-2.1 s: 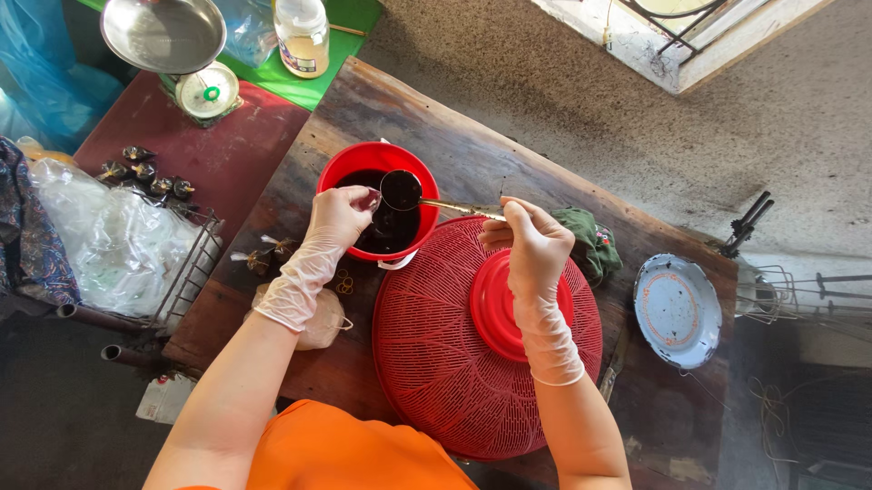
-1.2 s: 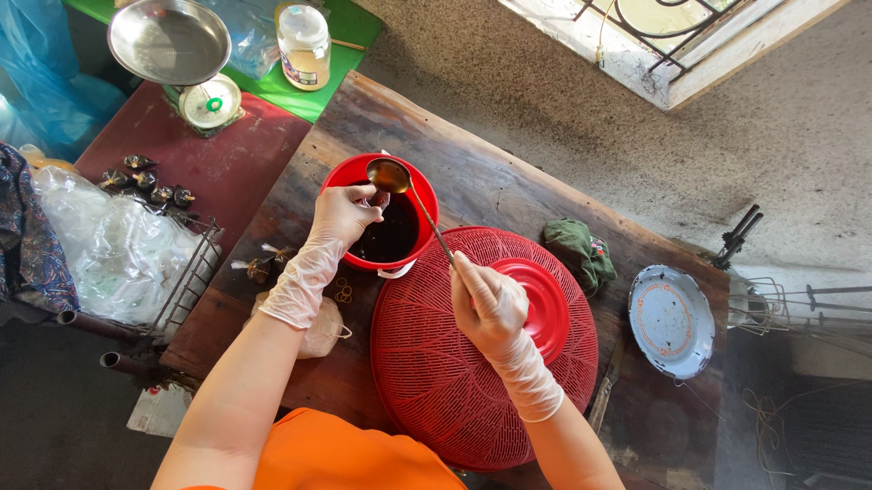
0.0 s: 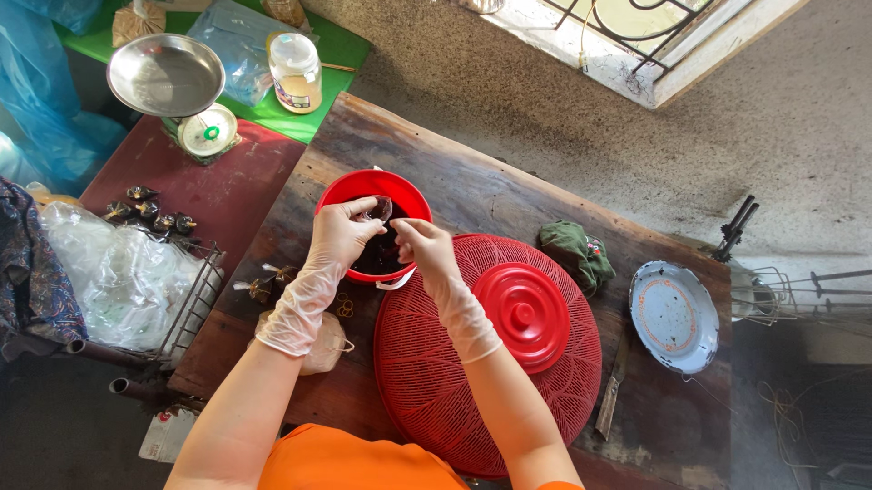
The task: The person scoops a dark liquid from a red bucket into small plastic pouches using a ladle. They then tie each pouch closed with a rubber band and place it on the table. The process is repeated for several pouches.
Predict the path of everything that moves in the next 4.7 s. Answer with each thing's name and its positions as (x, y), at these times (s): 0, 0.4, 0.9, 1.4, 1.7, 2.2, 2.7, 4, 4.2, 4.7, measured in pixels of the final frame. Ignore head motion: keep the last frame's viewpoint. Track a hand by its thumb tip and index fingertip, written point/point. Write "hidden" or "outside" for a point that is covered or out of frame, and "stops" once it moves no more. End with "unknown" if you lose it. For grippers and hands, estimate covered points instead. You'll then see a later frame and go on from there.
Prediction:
small clear plastic pouch of dark liquid: (379, 212) (390, 217) (383, 237) (387, 237) (378, 237) (383, 235) (389, 237) (379, 237) (383, 233) (387, 225)
left hand: (383, 220)/(380, 198) (386, 222)/(388, 210) (369, 223)/(369, 213) (381, 218)/(374, 218) (380, 221)/(373, 215) (373, 222)/(372, 220) (384, 238)/(381, 226) (391, 229)/(383, 222) (388, 229)/(379, 225) (387, 225)/(383, 218)

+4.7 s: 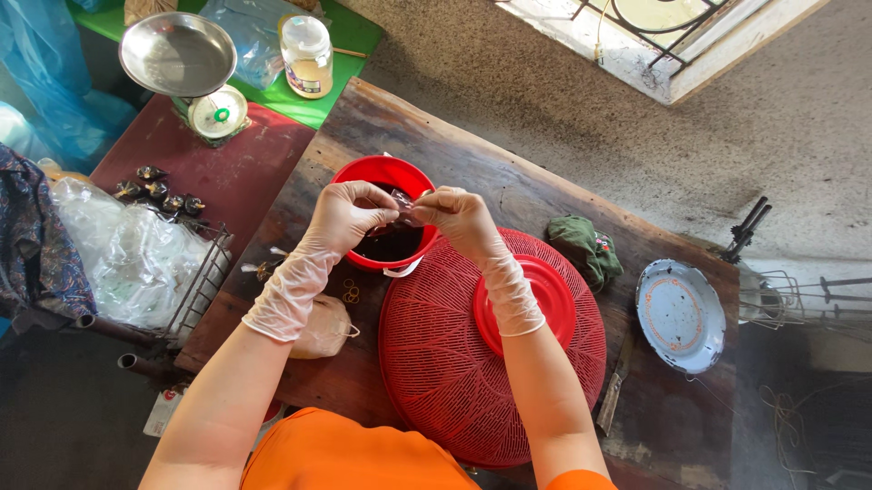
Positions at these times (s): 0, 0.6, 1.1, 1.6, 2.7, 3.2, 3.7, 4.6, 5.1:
small clear plastic pouch of dark liquid: (398, 214) (392, 218) (396, 218) (396, 228) (508, 184) (506, 178) (489, 173) (310, 242) (308, 268)
dark green cloth: (585, 250) (585, 250) (585, 250) (585, 250) (572, 255) (518, 196) (493, 174) (487, 198) (487, 198)
left hand: (397, 214)/(393, 207) (392, 202)/(386, 200) (404, 195)/(403, 189) (419, 217)/(414, 189) (502, 182)/(502, 177) (510, 166)/(508, 165) (484, 156)/(483, 159) (324, 216)/(311, 211) (321, 251)/(315, 246)
right hand: (413, 212)/(410, 203) (408, 216)/(409, 206) (404, 203)/(402, 188) (417, 208)/(417, 205) (569, 254)/(574, 242) (511, 193)/(504, 171) (488, 186)/(497, 162) (375, 288)/(372, 282) (366, 286)/(371, 284)

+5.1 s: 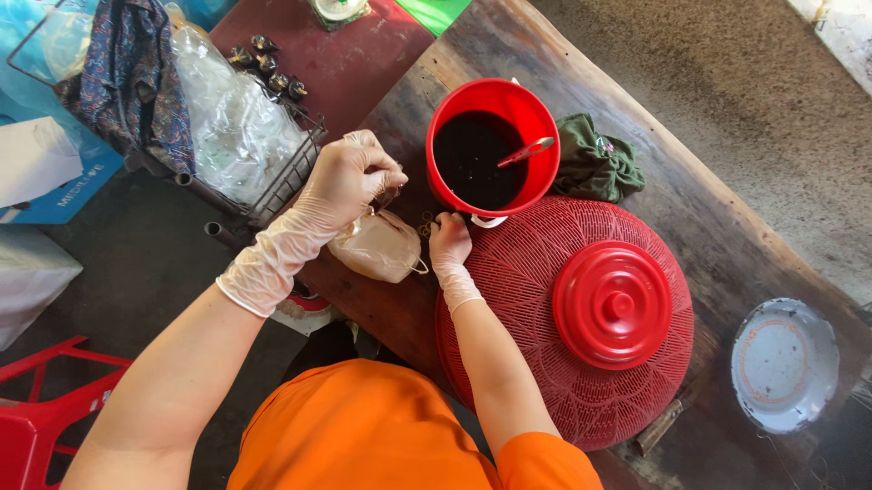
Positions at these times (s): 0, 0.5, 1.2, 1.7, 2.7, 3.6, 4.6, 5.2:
small clear plastic pouch of dark liquid: (383, 196) (393, 189) (496, 240) (483, 220) (552, 179) (504, 194) (454, 175) (469, 161)
yellow rubber band: hidden (434, 235) (524, 185) (519, 198) (578, 163) (518, 177) (456, 153) (469, 149)
left hand: (401, 182)/(396, 173) (408, 177)/(405, 170) (511, 223)/(516, 213) (515, 197)/(513, 186) (583, 136)/(560, 139) (513, 161)/(496, 159) (442, 142)/(462, 147) (449, 137)/(462, 142)
right hand: (433, 224)/(438, 223) (437, 235)/(442, 230) (532, 185)/(539, 175) (537, 196)/(545, 215) (584, 198)/(569, 200) (538, 179)/(527, 188) (459, 175)/(456, 160) (482, 168)/(484, 158)

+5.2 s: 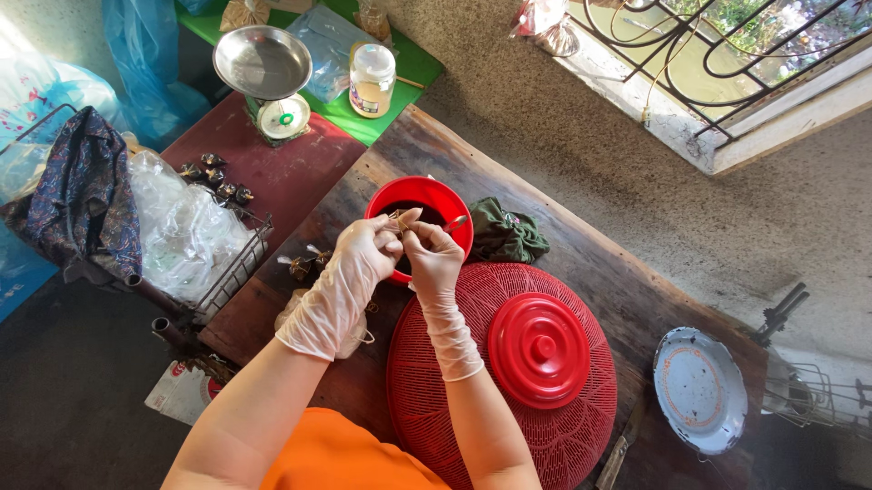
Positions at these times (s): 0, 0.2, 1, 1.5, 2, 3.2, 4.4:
small clear plastic pouch of dark liquid: (398, 231) (390, 232) (399, 213) (393, 252) (412, 245) (386, 242) hidden
yellow rubber band: (396, 222) (395, 230) (416, 208) (396, 224) (408, 228) hidden hidden
left hand: (380, 216)/(391, 218) (376, 208)/(390, 215) (399, 204)/(390, 213) (396, 216)/(386, 214) (397, 226)/(383, 230) (352, 246)/(372, 244) (314, 299)/(323, 294)
right hand: (408, 234)/(408, 227) (399, 259)/(404, 249) (425, 218)/(431, 184) (398, 229)/(392, 222) (427, 211)/(411, 222) (400, 214)/(394, 222) (341, 299)/(345, 308)

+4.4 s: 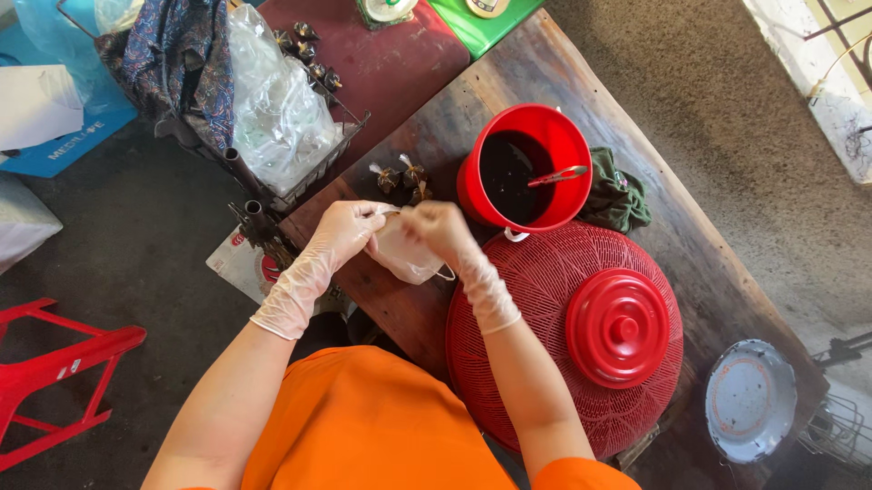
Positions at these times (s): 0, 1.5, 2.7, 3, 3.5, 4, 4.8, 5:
small empty clear plastic pouch: (391, 222) (430, 192) (451, 205) (452, 222) (471, 251) (490, 256) (481, 256) (502, 206)
left hand: (384, 217)/(393, 213) (418, 215)/(414, 207) (461, 182)/(451, 212) (459, 185)/(466, 171) (484, 203)/(482, 201) (486, 212)/(484, 210) (494, 227)/(491, 212) (497, 219)/(474, 205)
right hand: (407, 221)/(408, 231) (469, 201)/(450, 188) (479, 177)/(470, 187) (477, 203)/(481, 176) (497, 210)/(500, 201) (503, 206)/(505, 206) (516, 222)/(508, 223) (515, 194)/(505, 191)

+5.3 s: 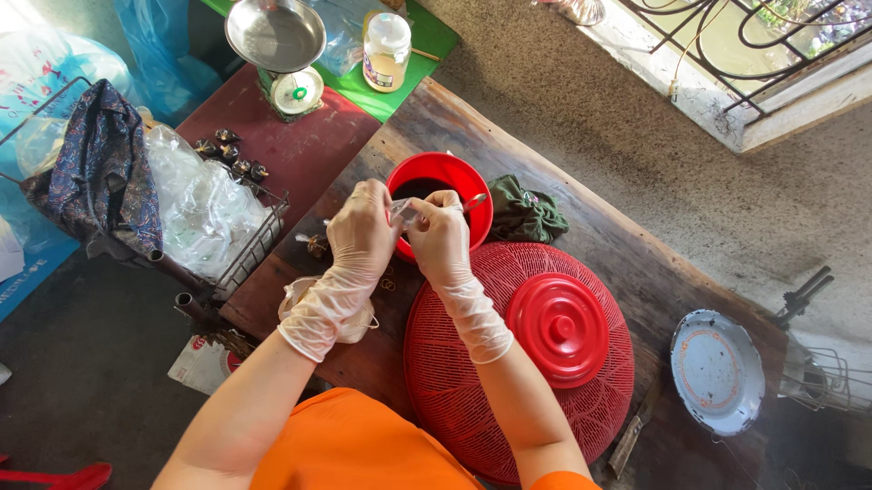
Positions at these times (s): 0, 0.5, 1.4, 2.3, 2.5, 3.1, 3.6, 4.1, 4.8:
metal ladle: (471, 203) (471, 203) (471, 203) (471, 203) (457, 210) (441, 220) (455, 219) (466, 198) (457, 219)
small empty clear plastic pouch: (402, 215) (406, 230) (406, 226) (399, 207) (363, 202) (370, 210) (376, 211) (389, 206) (385, 206)
left hand: (400, 213)/(385, 199) (406, 232)/(402, 227) (397, 220)/(398, 222) (370, 189)/(378, 177) (351, 189)/(353, 182) (367, 209)/(377, 202) (367, 217)/(379, 205) (388, 205)/(392, 198) (387, 208)/(386, 198)
right hand: (413, 222)/(409, 202) (418, 223)/(412, 218) (407, 219)/(420, 190) (407, 232)/(405, 236) (463, 205)/(468, 196) (435, 219)/(439, 213) (458, 226)/(465, 229) (466, 221)/(470, 207) (483, 221)/(480, 214)

